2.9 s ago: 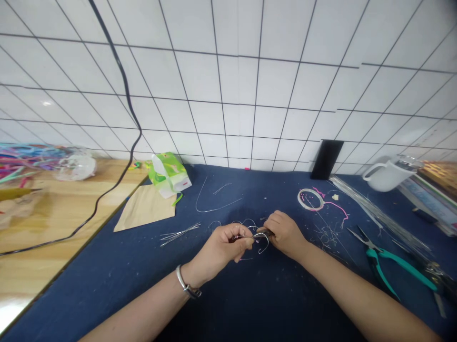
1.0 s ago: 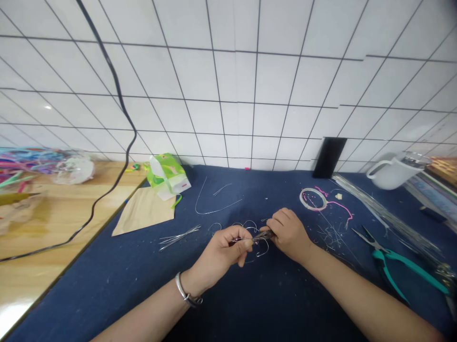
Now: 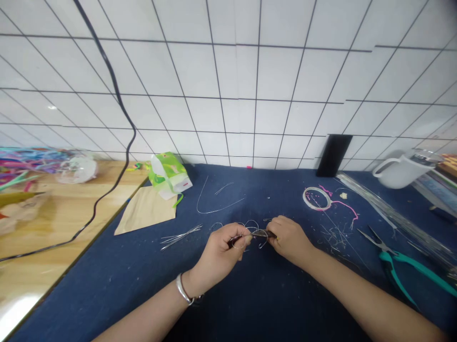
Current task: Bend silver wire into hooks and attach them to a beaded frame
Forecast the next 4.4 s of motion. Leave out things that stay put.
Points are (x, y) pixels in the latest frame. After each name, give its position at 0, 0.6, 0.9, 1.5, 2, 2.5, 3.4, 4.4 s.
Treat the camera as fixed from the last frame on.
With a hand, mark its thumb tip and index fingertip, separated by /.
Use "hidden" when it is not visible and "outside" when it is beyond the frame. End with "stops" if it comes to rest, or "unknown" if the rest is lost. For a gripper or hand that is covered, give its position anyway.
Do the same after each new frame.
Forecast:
beaded frame with silver wire hooks: (252, 237) (252, 234) (252, 235) (253, 249) (254, 247) (253, 247) (250, 236) (253, 237)
left hand: (250, 238)/(251, 240) (248, 235)/(249, 238) (250, 235)/(250, 241) (254, 244)/(252, 252) (254, 243)/(251, 251) (253, 242)/(250, 250) (250, 233)/(249, 240) (251, 236)/(252, 244)

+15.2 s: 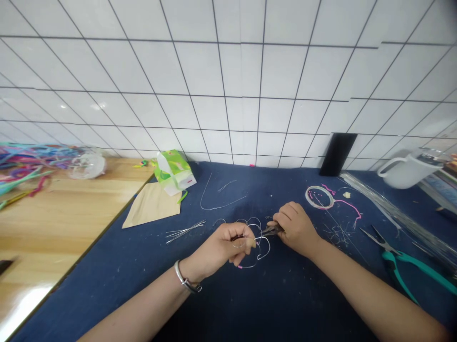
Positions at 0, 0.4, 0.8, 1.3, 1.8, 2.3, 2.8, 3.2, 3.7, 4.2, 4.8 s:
beaded frame with silver wire hooks: (254, 244) (255, 251) (255, 253) (255, 255) (255, 255) (255, 255) (257, 251) (256, 245) (253, 240) stops
left hand: (254, 240)/(252, 248) (256, 246)/(253, 253) (255, 249)/(254, 255) (255, 251)/(254, 257) (256, 251)/(253, 257) (256, 252)/(254, 257) (255, 249)/(254, 254) (255, 243)/(252, 250) (250, 240)/(250, 246) stops

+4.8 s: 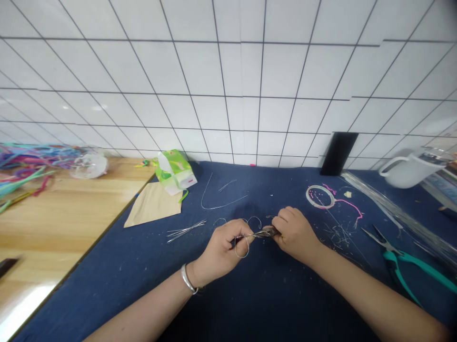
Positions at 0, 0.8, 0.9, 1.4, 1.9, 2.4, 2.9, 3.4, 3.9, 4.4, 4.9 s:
small dark metal pliers: (270, 232) (271, 232) (271, 232) (271, 228) (272, 227) (272, 230) (272, 239) (274, 240) (274, 240) (269, 219) (271, 182)
beaded frame with silver wire hooks: (251, 238) (251, 239) (251, 239) (252, 235) (251, 234) (254, 239) (253, 256) (253, 259) (253, 260) (247, 240) (250, 195)
left hand: (252, 238)/(249, 246) (252, 238)/(249, 246) (252, 237)/(248, 245) (252, 230)/(250, 239) (251, 230)/(250, 237) (254, 238)/(251, 244) (253, 250)/(252, 253) (254, 254)/(252, 257) (254, 254)/(253, 257) (247, 232)/(244, 237) (250, 186)/(247, 193)
right hand: (271, 226)/(279, 231) (270, 225)/(279, 231) (270, 226)/(278, 231) (272, 228)/(274, 226) (273, 227)/(273, 226) (271, 226)/(273, 227) (271, 228)/(273, 226) (271, 231)/(274, 226) (270, 232)/(274, 224) (264, 209)/(273, 207) (264, 176)/(270, 179)

